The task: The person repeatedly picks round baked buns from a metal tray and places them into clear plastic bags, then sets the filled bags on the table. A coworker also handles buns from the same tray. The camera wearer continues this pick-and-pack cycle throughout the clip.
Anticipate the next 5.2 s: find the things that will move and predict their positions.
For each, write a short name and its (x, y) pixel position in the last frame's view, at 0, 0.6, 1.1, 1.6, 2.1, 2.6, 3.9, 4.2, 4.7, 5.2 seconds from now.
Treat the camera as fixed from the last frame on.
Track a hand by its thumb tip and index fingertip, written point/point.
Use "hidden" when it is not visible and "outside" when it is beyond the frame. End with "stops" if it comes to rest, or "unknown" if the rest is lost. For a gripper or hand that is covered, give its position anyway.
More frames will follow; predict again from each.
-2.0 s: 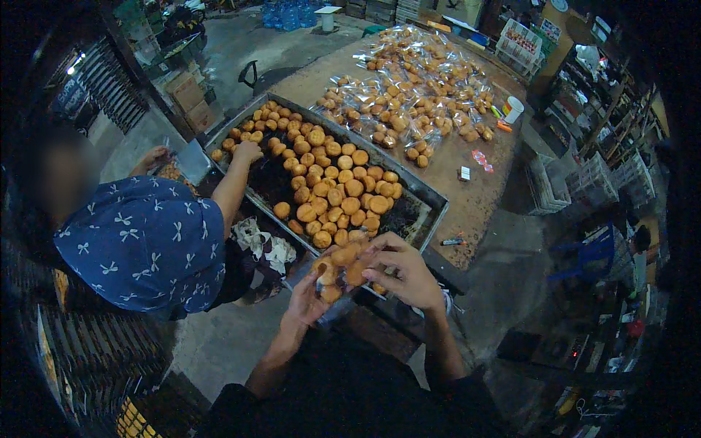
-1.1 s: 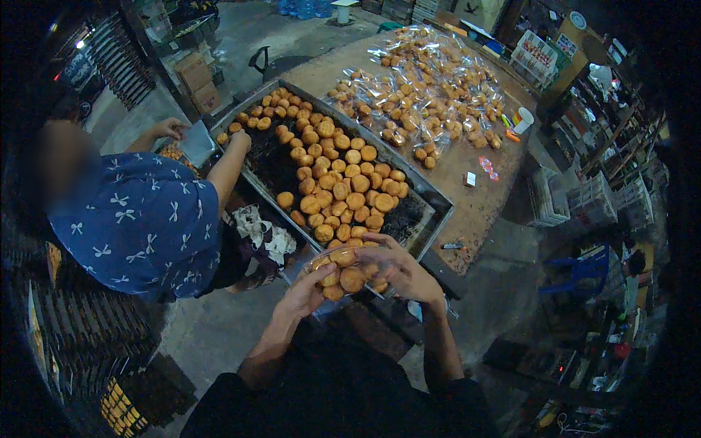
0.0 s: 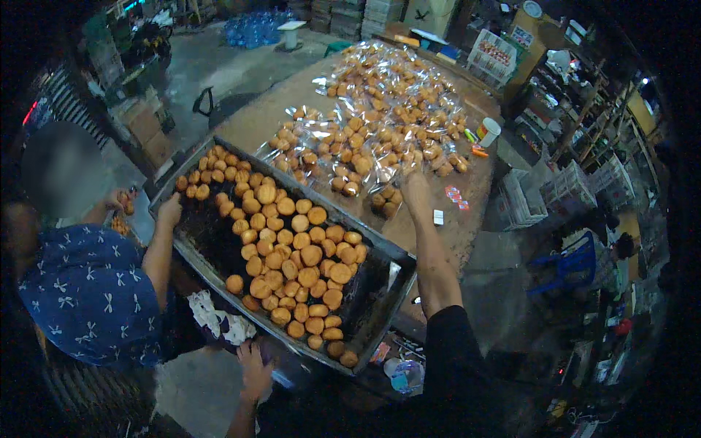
clear plastic bag: hidden hidden (291, 366) (286, 375) (300, 386) (307, 389) (311, 358) (306, 361) (282, 346) (277, 353)
pair of round golden buns: hidden (352, 358) (351, 335) (334, 334) (307, 371) (310, 399) (298, 380) (291, 381) (267, 365) (262, 367)
left hand: (277, 360)/(257, 339) (260, 352)/(257, 348) (262, 360)/(254, 356) (259, 377)/(256, 371) (307, 385)/(305, 373) (298, 377)/(298, 365) (301, 376)/(301, 356) (295, 366)/(298, 350) (251, 348)/(265, 341) (249, 351)/(263, 344)
right hand: (405, 179)/(407, 177) (357, 324)/(364, 316) (360, 323)/(360, 311) (340, 337)/(328, 320) (314, 368)/(311, 349) (313, 374)/(313, 363) (328, 396)/(313, 368) (328, 403)/(309, 379) (348, 329)/(352, 313) (346, 324)/(353, 310)

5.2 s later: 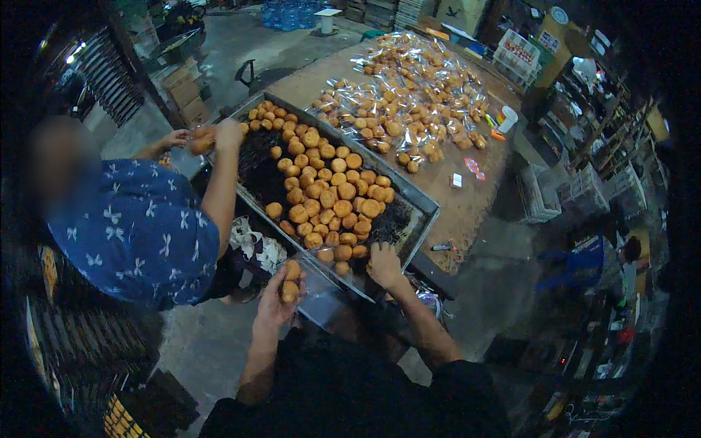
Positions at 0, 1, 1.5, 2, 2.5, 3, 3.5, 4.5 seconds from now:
clear plastic bag: (305, 274) (321, 264) (319, 258) (323, 257) (321, 265) (325, 254) (288, 290) (281, 265)
pair of round golden buns: (290, 280) (306, 272) (306, 270) (309, 268) (314, 282) (315, 253) (277, 294) (283, 273)
round golden bun: hidden (369, 239) (371, 228) (346, 244) (322, 251) hidden hidden hidden
round golden bun: hidden (383, 219) (392, 216) (365, 231) (350, 241) (391, 231) (364, 234) (291, 242)
left hand: (279, 267)/(293, 263) (296, 264)/(307, 251) (298, 266)/(304, 249) (302, 260)/(309, 245) (300, 266)/(322, 259) (317, 242)/(326, 233) (265, 285)/(284, 277) (263, 262)/(283, 253)
right hand: (369, 264)/(376, 251) (374, 228)/(392, 214) (381, 225)/(400, 216) (359, 239)/(370, 224) (343, 259)/(352, 228) (390, 236)/(389, 220) (307, 259)/(305, 252) (298, 253)/(301, 243)

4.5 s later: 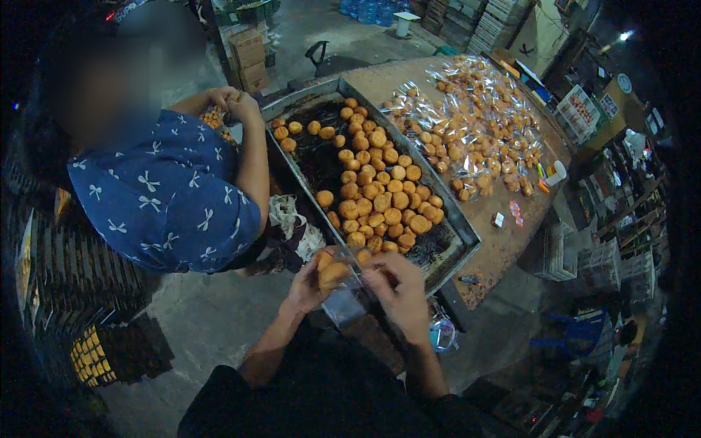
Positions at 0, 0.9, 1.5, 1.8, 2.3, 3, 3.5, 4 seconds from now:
clear plastic bag: (337, 269) (344, 286) (354, 283) (358, 288) (361, 288) (461, 181) hidden hidden
pair of round golden buns: (329, 272) (328, 286) (336, 290) (343, 297) (347, 296) hidden hidden hidden
round golden bun: hidden (345, 292) (357, 288) (364, 295) (367, 294) hidden hidden hidden
round golden bun: (365, 258) (377, 279) (361, 266) (363, 276) (364, 272) hidden hidden hidden
left hand: (312, 256)/(333, 250) (338, 286)/(339, 264) (337, 281)/(346, 265) (347, 293)/(359, 273) (352, 293)/(352, 270) (313, 285)/(309, 266) (308, 284)/(307, 264) (315, 273)/(309, 260)
right hand: (370, 272)/(373, 262) (380, 282)/(391, 278) (384, 275)/(383, 273) (392, 266)/(383, 267) (388, 273)/(382, 271) (475, 181)/(469, 181) (450, 216)/(449, 212) (373, 252)/(384, 245)

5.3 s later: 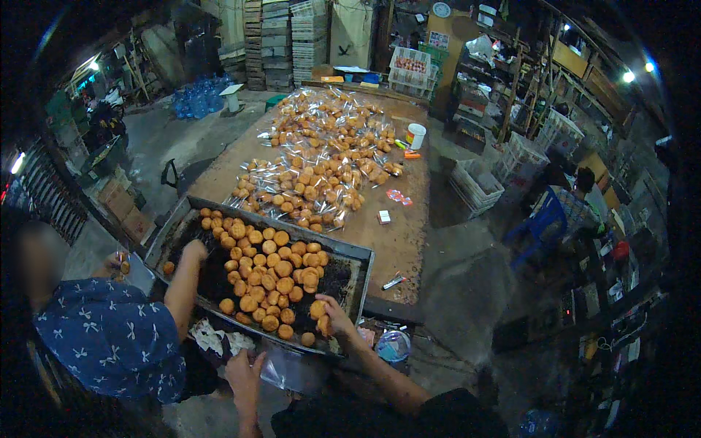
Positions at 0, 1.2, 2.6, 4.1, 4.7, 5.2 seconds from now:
clear plastic bag: (287, 370) (276, 353) (290, 340) (273, 339) stops
pair of round golden buns: (320, 316) (273, 348) (286, 345) (262, 348) (275, 349) (269, 346)
left hand: (259, 361)/(253, 363) (272, 338)/(273, 330) (268, 344)/(277, 334) (256, 341)/(262, 332) (257, 339)/(269, 330) (248, 338)/(263, 327)
right hand: (322, 304)/(317, 295) (281, 337)/(281, 330) (312, 340)/(300, 333) (305, 342)/(305, 333) (314, 308)/(320, 281) (318, 312)/(327, 286)

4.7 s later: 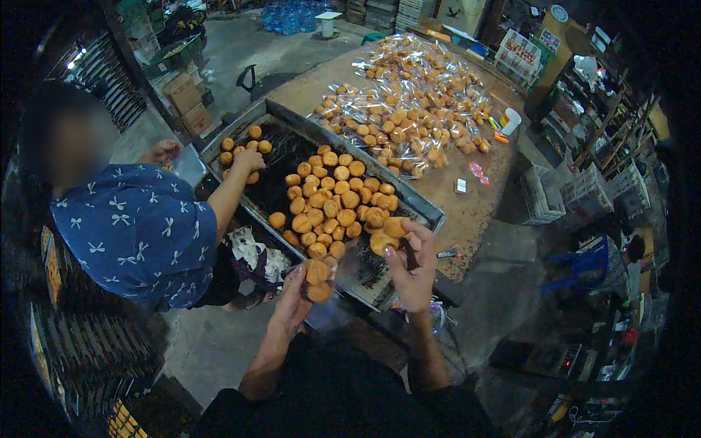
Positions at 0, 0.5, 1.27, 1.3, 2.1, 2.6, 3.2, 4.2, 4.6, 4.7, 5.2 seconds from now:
clear plastic bag: (325, 276) (321, 273) (336, 275) (336, 276) (341, 282) (337, 279) (340, 277) (358, 274) (432, 177) (430, 150) (412, 162)
pair of round golden buns: (318, 281) (313, 277) (323, 282) (323, 283) (330, 289) (330, 285) (332, 284) hidden hidden hidden hidden
pair of round golden buns: (389, 235) (393, 243) (366, 264) (363, 265) (358, 273) (352, 271) (351, 272) hidden hidden hidden hidden
left hand: (303, 265)/(319, 260) (294, 262)/(312, 255) (305, 266)/(324, 260) (304, 266)/(324, 260) (313, 273)/(331, 266) (331, 282)/(328, 266) (330, 286)/(335, 269) (345, 285)/(346, 262) (307, 299)/(306, 284) (295, 304)/(290, 290) (290, 304)/(280, 288)
right hand: (386, 251)/(402, 225) (389, 256)/(407, 232) (367, 272)/(377, 253) (367, 272)/(377, 253) (371, 281)/(380, 265) (360, 263)/(360, 257) (362, 268)/(359, 264) (373, 262)/(373, 257) (436, 166)/(439, 168) (437, 144)/(440, 147) (418, 163)/(420, 162)

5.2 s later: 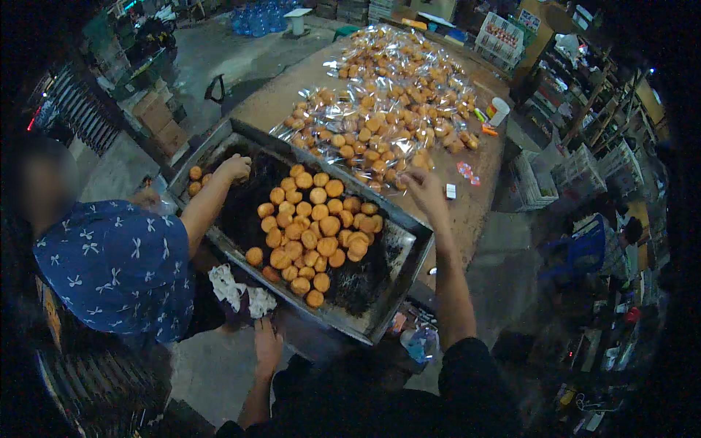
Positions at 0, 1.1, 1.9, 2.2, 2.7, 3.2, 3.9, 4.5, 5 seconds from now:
clear plastic bag: hidden (311, 337) (320, 357) (323, 347) (326, 330) (330, 315) (309, 324) (308, 314) (304, 311)
pair of round golden buns: hidden (368, 263) (331, 307) (325, 324) (325, 338) (323, 321) (300, 326) (298, 321) (294, 318)
pair of round golden buns: hidden hidden hidden hidden hidden hidden hidden (343, 264) (357, 282)
left hand: (281, 332)/(269, 318) (281, 322)/(276, 321) (329, 354)/(327, 344) (327, 357)/(327, 344) (305, 315)/(306, 295) (321, 330)/(325, 315) (287, 319)/(302, 306) (273, 302)/(297, 308) (271, 302)/(293, 302)
right hand: (401, 179)/(403, 176) (370, 268)/(378, 257) (332, 311)/(338, 287) (328, 340)/(326, 313) (338, 334)/(341, 323) (361, 344)/(358, 314) (344, 284)/(345, 267) (343, 271)/(343, 252) (352, 279)/(362, 264)

